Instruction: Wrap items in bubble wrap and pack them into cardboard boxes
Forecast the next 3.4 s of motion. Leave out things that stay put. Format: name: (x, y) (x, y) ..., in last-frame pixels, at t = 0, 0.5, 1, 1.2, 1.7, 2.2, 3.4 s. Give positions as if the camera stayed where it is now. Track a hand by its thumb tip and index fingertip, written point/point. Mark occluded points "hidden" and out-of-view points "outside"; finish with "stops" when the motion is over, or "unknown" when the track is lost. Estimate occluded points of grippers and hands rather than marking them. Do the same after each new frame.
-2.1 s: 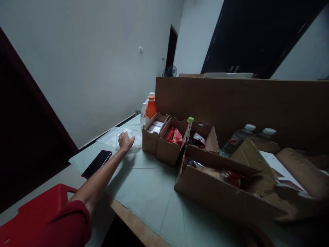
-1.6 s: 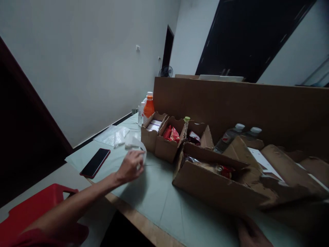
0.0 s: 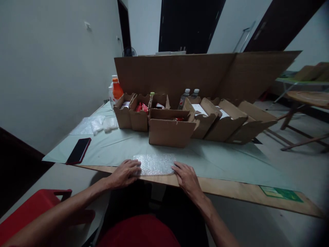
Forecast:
clear bubble wrap sheet: (155, 165) (160, 168) (158, 171) (157, 165) (156, 163) (155, 162) (153, 166)
left hand: (136, 177)/(141, 172) (140, 159)/(145, 160) (138, 167)/(148, 161) (146, 187)/(156, 178) (146, 170)/(149, 165) (145, 170)/(150, 165) (152, 165)/(154, 163)
right hand: (178, 171)/(171, 168) (180, 185)/(174, 183) (165, 194)/(157, 180) (164, 185)/(155, 181) (164, 173)/(162, 164) (163, 169)/(159, 165) (158, 169)/(156, 166)

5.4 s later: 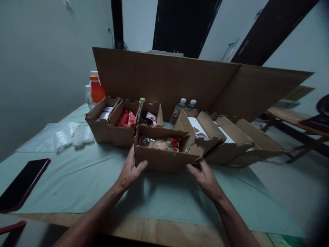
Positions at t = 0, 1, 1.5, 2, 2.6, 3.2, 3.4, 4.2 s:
cardboard box with clear snack bag: (164, 150) (143, 159) (186, 178) (189, 174) (186, 158) (178, 135) (176, 130) (176, 130)
cardboard box with dark red pouch: (151, 115) (151, 115) (151, 115) (151, 115) (151, 115) (151, 115) (151, 115) (147, 125)
left hand: (145, 159)/(139, 141) (119, 180)/(107, 154) (158, 177)/(152, 156) (172, 194)/(159, 170) (178, 191)/(167, 163) (162, 154)/(161, 153) (162, 151)/(160, 152) (139, 189)/(143, 191)
right hand: (189, 163)/(190, 150) (181, 185)/(185, 164) (210, 208)/(213, 194) (208, 185)/(201, 178) (194, 186)/(190, 184) (192, 185)/(189, 182) (193, 184)/(188, 182) (154, 133)/(153, 125)

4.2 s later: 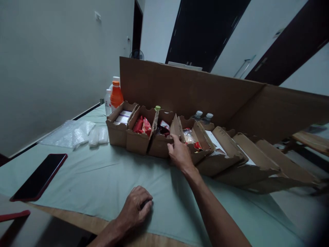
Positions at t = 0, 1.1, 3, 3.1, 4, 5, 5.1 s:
cardboard box with dark red pouch: (163, 135) (192, 207) (189, 172) stops
clear bubble wrap sheet: (94, 137) (94, 137) (103, 191) (119, 201) (131, 206) (135, 203) (135, 204)
left hand: (150, 201)/(154, 203) (152, 202)/(149, 177) (123, 199)/(126, 200) (141, 218)/(145, 218) (98, 208)/(106, 193) (103, 204)/(104, 196) (103, 203)/(106, 197)

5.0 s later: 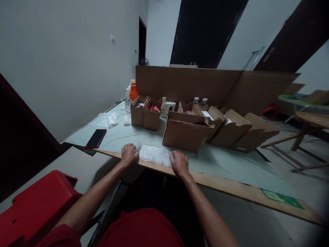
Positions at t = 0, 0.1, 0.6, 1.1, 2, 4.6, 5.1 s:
clear bubble wrap sheet: (155, 155) (155, 155) (157, 151) (158, 151) (154, 147) (152, 144) (151, 141)
left hand: (136, 152)/(136, 149) (136, 151)/(136, 150) (141, 141)/(141, 138) (140, 140)/(142, 134) (148, 176)/(153, 159) (148, 155)/(151, 151) (148, 156)/(150, 148)
right hand: (171, 155)/(170, 154) (172, 156)/(170, 155) (173, 153)/(172, 147) (174, 155)/(172, 150) (162, 168)/(156, 165) unknown

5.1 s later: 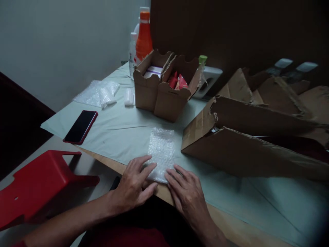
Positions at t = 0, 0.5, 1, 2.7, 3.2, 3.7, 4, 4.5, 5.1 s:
cardboard box with dark red pouch: (254, 141) (254, 141) (254, 141) (268, 145) (252, 153) (251, 153) (251, 152) (251, 152) (249, 149)
clear bubble wrap sheet: (161, 155) (165, 161) (167, 160) hidden (269, 145) (247, 155) (242, 148) (231, 150) (219, 145)
left hand: (152, 179)/(157, 165) (150, 171)/(156, 169) (154, 181)/(161, 174) (220, 147)/(237, 134) (213, 161)/(218, 154) (212, 162)/(217, 155) (206, 160)/(217, 155) stops

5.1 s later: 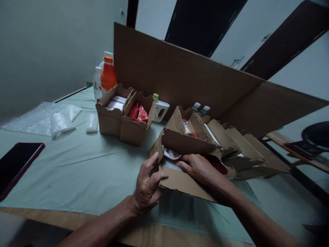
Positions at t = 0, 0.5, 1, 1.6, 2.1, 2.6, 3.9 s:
cardboard box with dark red pouch: (189, 165) (195, 164) (191, 167) (210, 189) (186, 177) (183, 174) (166, 137)
left hand: (162, 181)/(169, 176) (162, 180)/(161, 163) (166, 183)/(156, 155) (175, 218)/(155, 169) (155, 184)/(147, 156) (153, 206)/(145, 177) (149, 156)/(148, 152)
right hand: (179, 163)/(181, 169) (241, 184)/(235, 177) (202, 188)/(198, 179) (220, 215)/(215, 203) (195, 206)/(195, 195) (202, 188)/(195, 174) (176, 186)/(173, 181)

